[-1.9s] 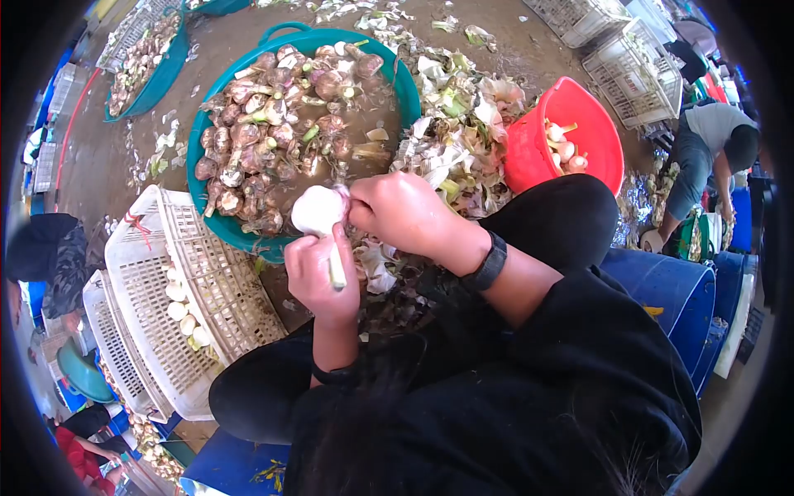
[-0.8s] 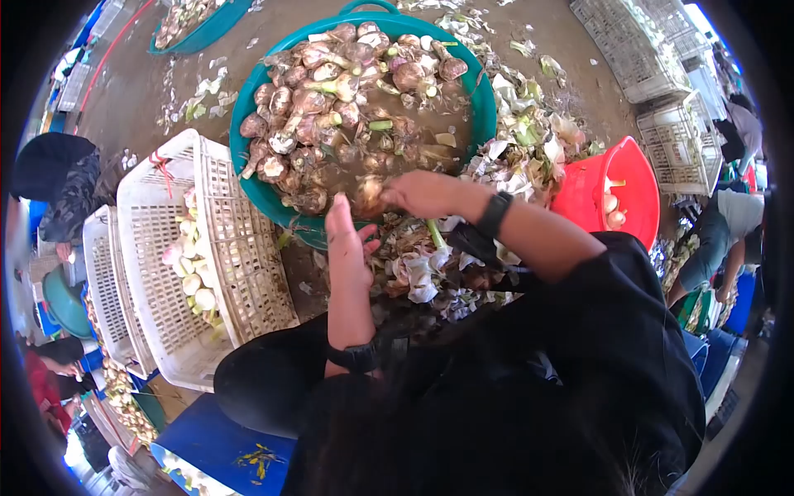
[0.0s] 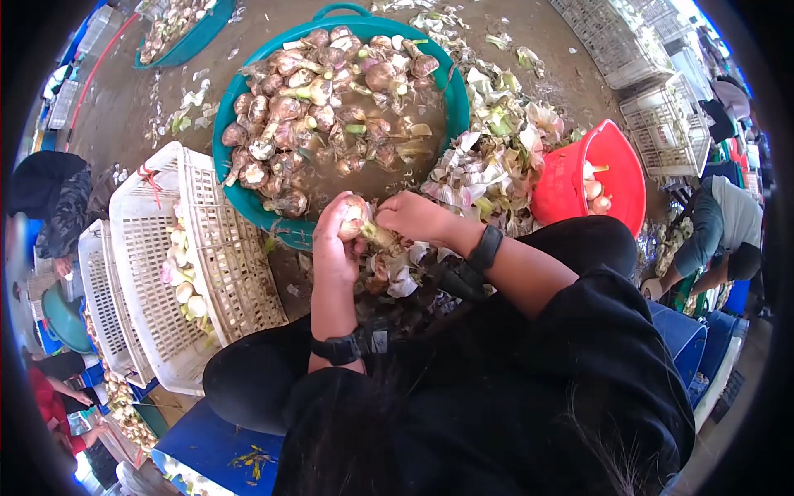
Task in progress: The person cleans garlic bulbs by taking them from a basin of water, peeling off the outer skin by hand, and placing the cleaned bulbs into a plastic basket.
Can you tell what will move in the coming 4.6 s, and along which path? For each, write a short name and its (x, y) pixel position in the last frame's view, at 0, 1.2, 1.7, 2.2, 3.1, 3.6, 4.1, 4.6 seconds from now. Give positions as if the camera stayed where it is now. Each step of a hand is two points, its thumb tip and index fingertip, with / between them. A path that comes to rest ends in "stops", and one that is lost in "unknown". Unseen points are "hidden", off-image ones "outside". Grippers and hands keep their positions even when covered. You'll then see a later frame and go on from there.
garlic bulb with green stem: (355, 219) (345, 206) (344, 204) (363, 204) (333, 220) hidden hidden hidden
left hand: (339, 200)/(346, 191) (324, 214)/(333, 206) (348, 221)/(333, 224) (369, 221)/(354, 229) (307, 218)/(322, 218) (253, 226)/(267, 232) (291, 204)/(301, 206) (320, 182)/(330, 181)
right hand: (380, 218)/(386, 228) (429, 242)/(410, 236) (419, 195)/(424, 189) (402, 198)/(410, 199) (485, 175)/(480, 165) (373, 181)/(363, 160) (358, 193)/(355, 179) (355, 203)/(361, 192)

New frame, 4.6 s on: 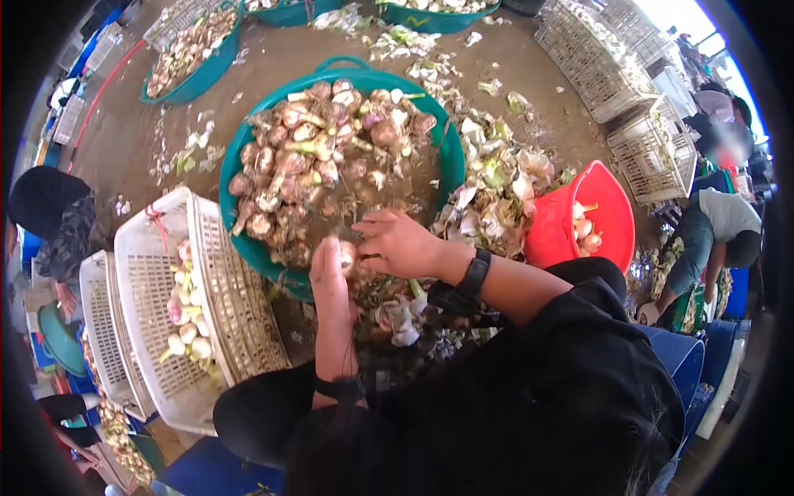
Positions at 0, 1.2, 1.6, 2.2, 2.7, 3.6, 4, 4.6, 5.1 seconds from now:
garlic bulb with short stem: (344, 257) (355, 258) (354, 287) (293, 286) hidden hidden hidden hidden hidden
garlic bulb with pale stem: hidden (410, 215) (410, 215) (410, 215) (376, 226) (373, 279) (373, 267) (196, 335) hidden
small garlic bulb: hidden hidden hidden hidden hidden hidden hidden (426, 196) (351, 259)
left hand: (329, 241)/(337, 238) (333, 264)/(340, 248) (323, 279)/(334, 277) (260, 296)/(274, 271) (311, 252)/(321, 251) (378, 273)/(373, 254) (345, 262)/(345, 248) (189, 368)/(204, 325) (338, 240)/(350, 247)
right hand: (363, 261)/(367, 250) (418, 261)/(401, 266) (396, 265)/(385, 241) (353, 281)/(344, 249) (388, 221)/(395, 219) (387, 268)/(394, 272) (420, 276)/(409, 261) (427, 204)/(426, 178) (365, 272)/(374, 271)

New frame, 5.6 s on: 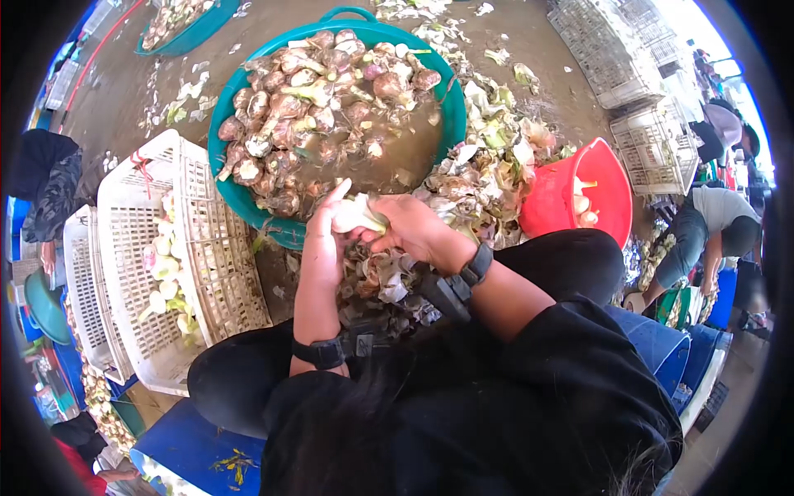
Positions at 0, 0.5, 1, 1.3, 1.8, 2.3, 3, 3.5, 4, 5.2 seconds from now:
small garlic bulb: (351, 216) (359, 197) (366, 204) (627, 181) hidden hidden hidden hidden hidden hidden
garlic bulb with green stem: hidden hidden hidden hidden (332, 198) (343, 220) (332, 202) (347, 195) (303, 217) hidden
left hand: (322, 196)/(344, 180) (341, 201)/(339, 191) (321, 196)/(339, 194) (260, 206)/(278, 200) (298, 192)/(305, 198) (326, 198)/(339, 192) (312, 199)/(318, 192) (356, 212)/(347, 199) (280, 214)/(297, 216) (306, 191)/(314, 192)
right hand: (369, 194)/(362, 215) (404, 191)/(388, 196) (419, 185)/(411, 170) (447, 112)/(425, 88) (348, 192)/(360, 193) (361, 216)/(359, 230) (406, 197)/(384, 192) (370, 198)/(386, 199) (455, 172)/(455, 177) (339, 223)/(351, 225)

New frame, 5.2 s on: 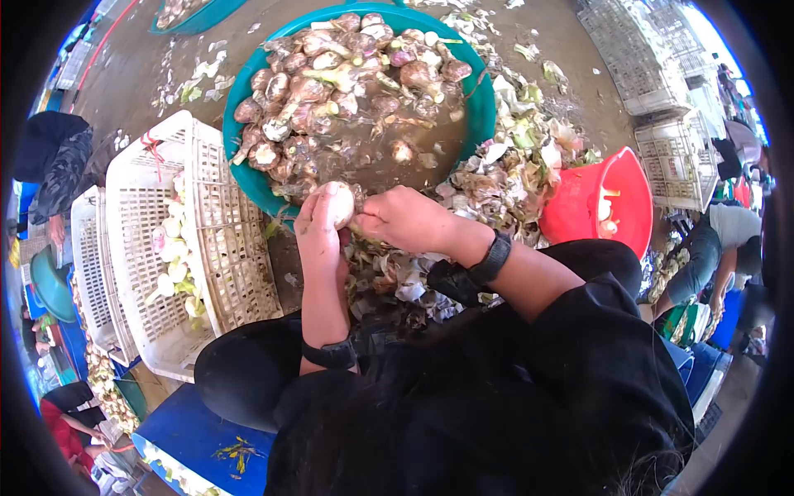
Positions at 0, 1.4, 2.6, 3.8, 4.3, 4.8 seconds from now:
round garlic bulb: (335, 203) (304, 222) hidden hidden hidden hidden
garlic bulb with white stem: hidden hidden (339, 202) (375, 215) (391, 217) (363, 200)
left hand: (327, 184)/(335, 184) (282, 216)/(297, 209) (320, 181)/(334, 189) (351, 197)/(359, 176) (400, 235)/(394, 188) (344, 207)/(347, 188)
right hand: (362, 221)/(374, 223) (507, 216)/(506, 207) (353, 209)/(370, 215) (386, 207)/(372, 225) (410, 198)/(400, 209) (477, 176)/(473, 180)

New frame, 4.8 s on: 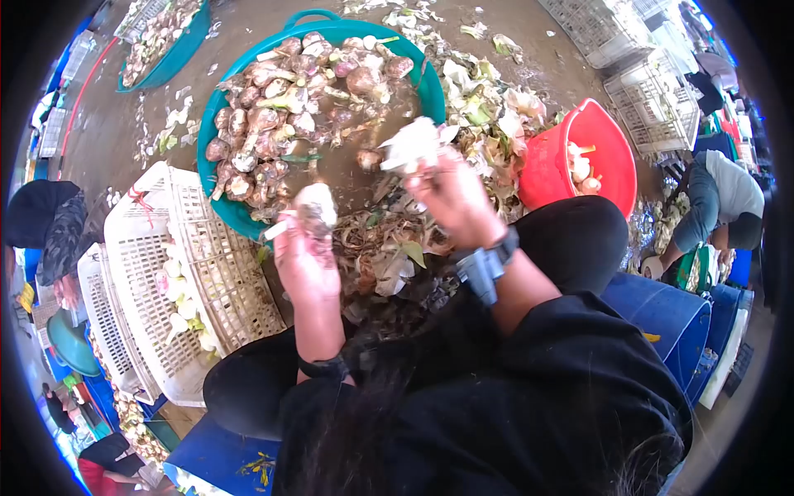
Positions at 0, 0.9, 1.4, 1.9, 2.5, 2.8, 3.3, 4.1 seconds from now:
garlic bulb with white stem: (314, 208) (310, 219) (308, 216) (289, 219) (236, 250) hidden hidden hidden
large pinkish garlic bulb: (368, 159) (368, 159) (368, 159) (368, 159) (368, 159) (354, 177) (327, 214) (330, 224)
left hand: (297, 218)/(299, 200) (288, 217)/(290, 216) (303, 223)/(297, 223) (264, 230)/(269, 229) (208, 267)/(212, 257) (199, 263)/(209, 256) (299, 195)/(310, 195) (314, 197)/(328, 203)
right hand: (417, 162)/(413, 166) (381, 240)/(380, 229) (344, 218)/(353, 220) (349, 190)/(365, 211) (340, 268)/(324, 256) (367, 154)/(367, 148) (337, 228)/(350, 224) (346, 220)/(340, 203)

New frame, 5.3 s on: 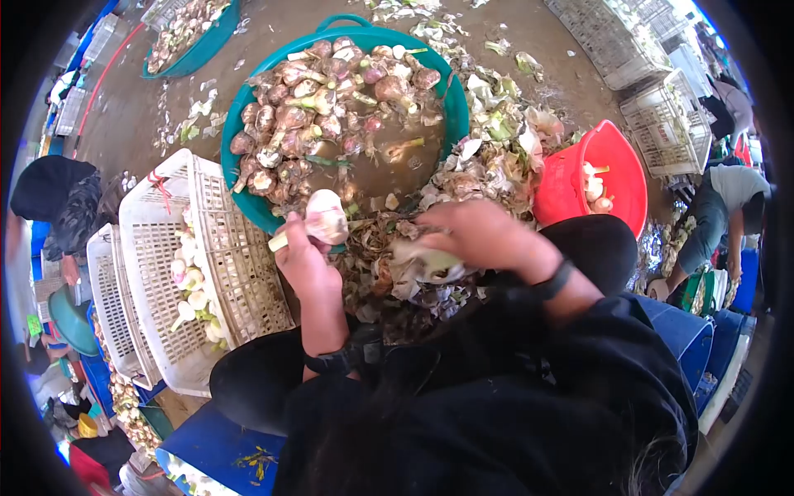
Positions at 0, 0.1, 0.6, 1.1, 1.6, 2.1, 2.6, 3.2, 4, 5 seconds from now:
large pinkish garlic bulb: (325, 217) (335, 216) (316, 223) (313, 224) (247, 259) hidden hidden hidden hidden hidden
small garlic bulb with green stem: hidden hidden hidden hidden hidden (333, 206) (342, 219) (334, 203) hidden hidden
left hand: (294, 213)/(301, 214) (305, 215)/(305, 221) (281, 221)/(287, 236) (275, 226)/(290, 224) (222, 266)/(237, 245) (303, 195)/(326, 202) (317, 200)/(331, 189) (315, 206)/(322, 195) (288, 205)/(285, 203) (334, 208)/(345, 210)
right hand: (434, 221)/(441, 220) (384, 225)/(401, 225) (390, 204)/(398, 210) (394, 189)/(401, 196) (361, 193)/(366, 192) (355, 202)/(358, 202) (355, 212)/(357, 229) (382, 217)/(373, 220) (365, 182)/(367, 180) (352, 230)/(362, 226)

